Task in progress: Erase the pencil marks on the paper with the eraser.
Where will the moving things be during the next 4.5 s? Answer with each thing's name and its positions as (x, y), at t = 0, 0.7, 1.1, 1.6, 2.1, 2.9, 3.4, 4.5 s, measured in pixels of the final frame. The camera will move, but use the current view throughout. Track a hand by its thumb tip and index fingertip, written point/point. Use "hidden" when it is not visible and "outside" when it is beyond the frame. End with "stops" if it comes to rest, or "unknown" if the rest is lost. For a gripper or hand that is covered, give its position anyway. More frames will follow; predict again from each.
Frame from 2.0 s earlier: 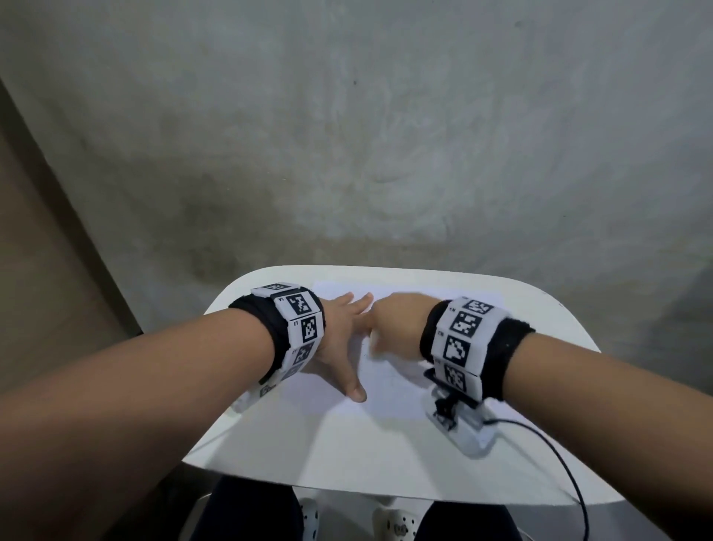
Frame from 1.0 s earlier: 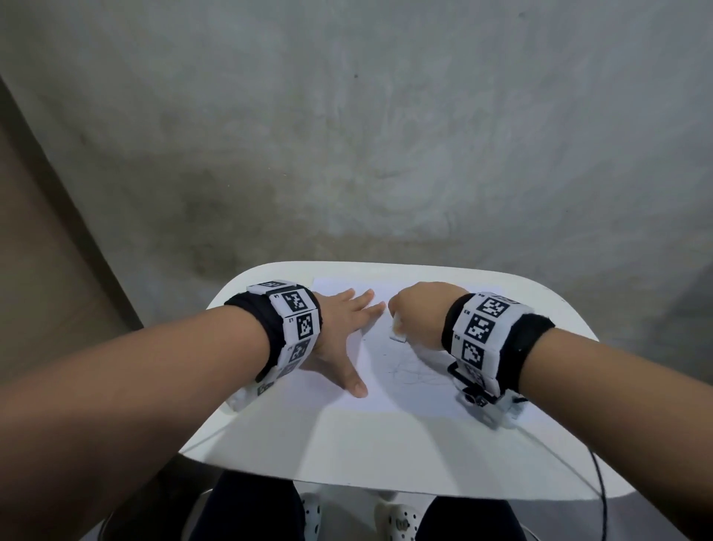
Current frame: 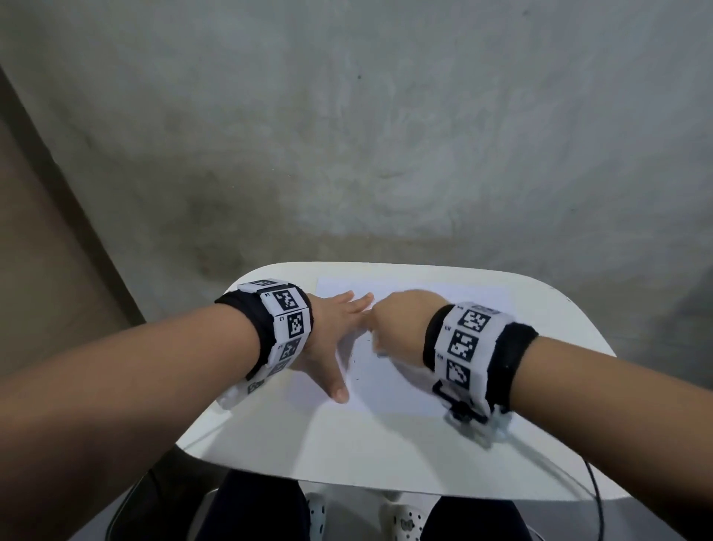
small white eraser: hidden (398, 350) (392, 382) (407, 365) (430, 344) (442, 351) (442, 327) (424, 326)
left hand: (338, 401)/(382, 306) (336, 400)/(378, 305) (335, 401)/(379, 306) (336, 400)/(378, 306) (336, 401)/(378, 305) (336, 401)/(378, 305) (338, 401)/(379, 306) (399, 389)/(422, 295)
right hand: (378, 345)/(368, 335) (400, 349)/(408, 355) (398, 370)/(407, 373) (413, 355)/(418, 360) (436, 341)/(442, 349) (448, 347)/(455, 353) (453, 327)/(448, 338) (420, 324)/(417, 318)

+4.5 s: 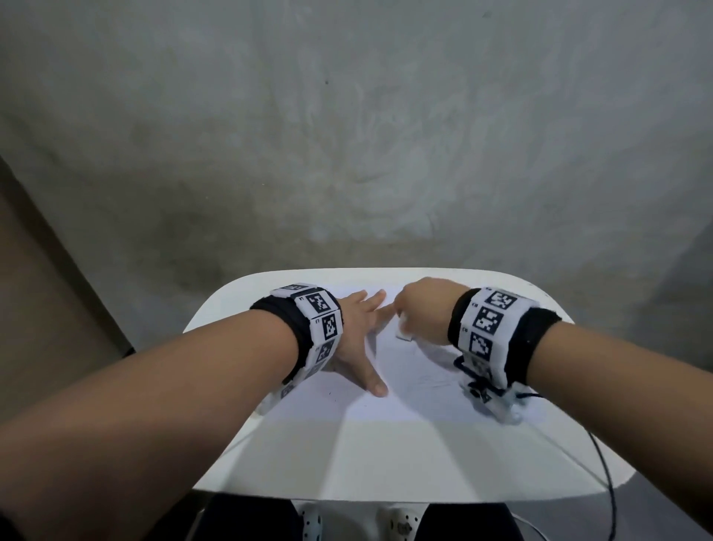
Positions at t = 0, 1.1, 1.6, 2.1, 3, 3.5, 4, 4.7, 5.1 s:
small white eraser: (403, 330) (405, 341) (418, 344) (422, 346) (409, 380) (395, 392) (409, 387) (441, 354) (437, 367)
right hand: (399, 328)/(397, 322) (408, 338)/(415, 335) (419, 338)/(429, 339) (420, 339)/(429, 342) (414, 374)/(428, 379) (400, 387)/(415, 393) (419, 379)/(429, 382) (446, 354)/(453, 361) (442, 364)/(452, 368)

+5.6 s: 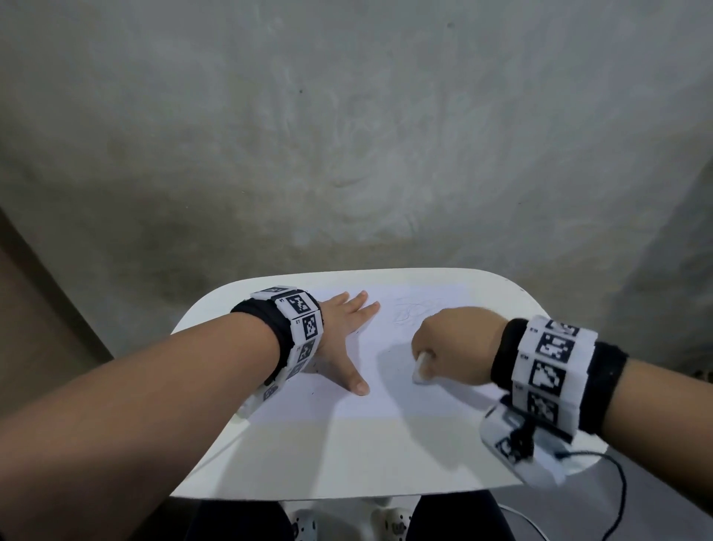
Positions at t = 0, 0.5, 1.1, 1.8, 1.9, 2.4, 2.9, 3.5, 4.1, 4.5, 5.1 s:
small white eraser: (422, 367) (423, 373) (448, 372) (389, 347) (396, 356) (383, 370) (404, 379) (463, 332) (462, 340) (452, 364) (459, 346)
left hand: (361, 391)/(377, 301) (362, 392)/(376, 301) (363, 391)/(376, 301) (363, 393)/(376, 300) (362, 392)/(375, 301) (364, 391)/(377, 304) (363, 391)/(375, 299) (400, 390)/(416, 301) (403, 398)/(427, 309) stops
right hand: (429, 362)/(443, 364) (427, 369)/(442, 373) (463, 381)/(466, 381) (395, 350)/(393, 351) (402, 355)/(403, 359) (388, 369)/(390, 376) (411, 387)/(405, 386) (460, 330)/(453, 321) (478, 352)/(457, 339) (468, 357)/(453, 363) (481, 357)/(456, 346)

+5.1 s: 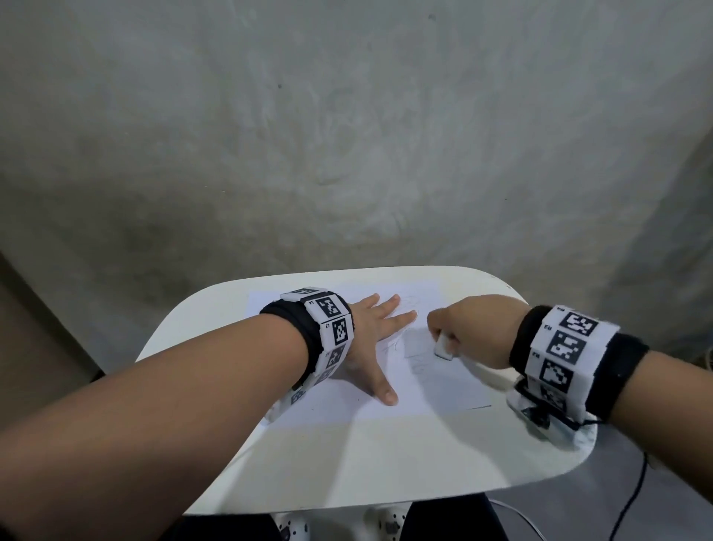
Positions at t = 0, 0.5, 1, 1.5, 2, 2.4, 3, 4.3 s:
small white eraser: (444, 346) (432, 353) (412, 380) (431, 344) (438, 329) (422, 344) (422, 336) (410, 330)
right hand: (467, 357)/(441, 346) (438, 356)/(430, 352) (413, 372)/(413, 369) (430, 338)/(431, 335) (435, 332)/(442, 328) (419, 337)/(416, 332) (424, 332)/(421, 328) (412, 331)/(408, 330)

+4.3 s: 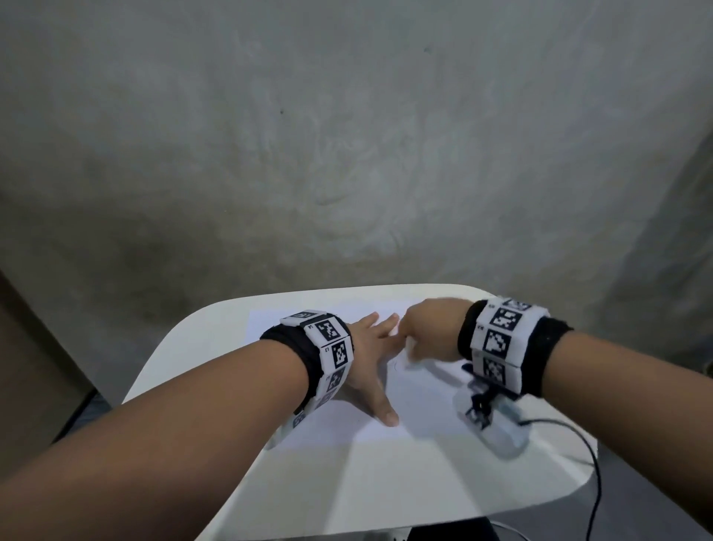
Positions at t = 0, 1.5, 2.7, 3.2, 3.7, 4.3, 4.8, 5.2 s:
small white eraser: (410, 349) (432, 335) hidden (408, 343) (393, 350) (402, 372) (412, 393) (408, 378)
left hand: (393, 422)/(411, 328) (390, 421)/(411, 328) (374, 414)/(390, 320) (374, 414)/(391, 319) (374, 414)/(391, 317) (374, 414)/(391, 313) (375, 412)/(384, 316) (373, 413)/(383, 317)
right hand: (412, 351)/(408, 350) (439, 328)/(445, 327) (410, 349)/(413, 344) (406, 337)/(409, 333) (391, 352)/(391, 344) (393, 355)/(387, 344) (409, 386)/(415, 388) (415, 373)/(419, 377)

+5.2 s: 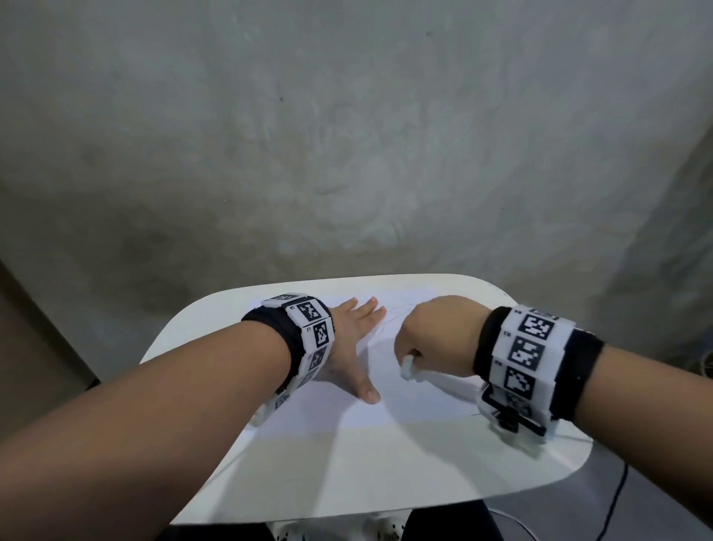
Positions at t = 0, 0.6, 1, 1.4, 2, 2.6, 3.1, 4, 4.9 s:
small white eraser: (408, 366) (439, 298) (431, 303) (432, 305) (418, 335) (417, 319) (409, 317) (423, 315) (412, 312)
left hand: (373, 400)/(383, 306) (376, 401)/(383, 310) (392, 377)/(402, 294) (393, 377)/(403, 293) (392, 376)/(415, 297) (393, 378)/(412, 300) (395, 377)/(412, 313) (395, 379)/(412, 299) (388, 387)/(397, 300)
right hand: (415, 361)/(419, 365) (443, 295)/(445, 302) (438, 305)/(440, 308) (432, 308)/(436, 306) (428, 330)/(429, 327) (418, 321)/(412, 314) (414, 320)/(410, 314) (420, 319)/(424, 312) (420, 303)/(422, 307)

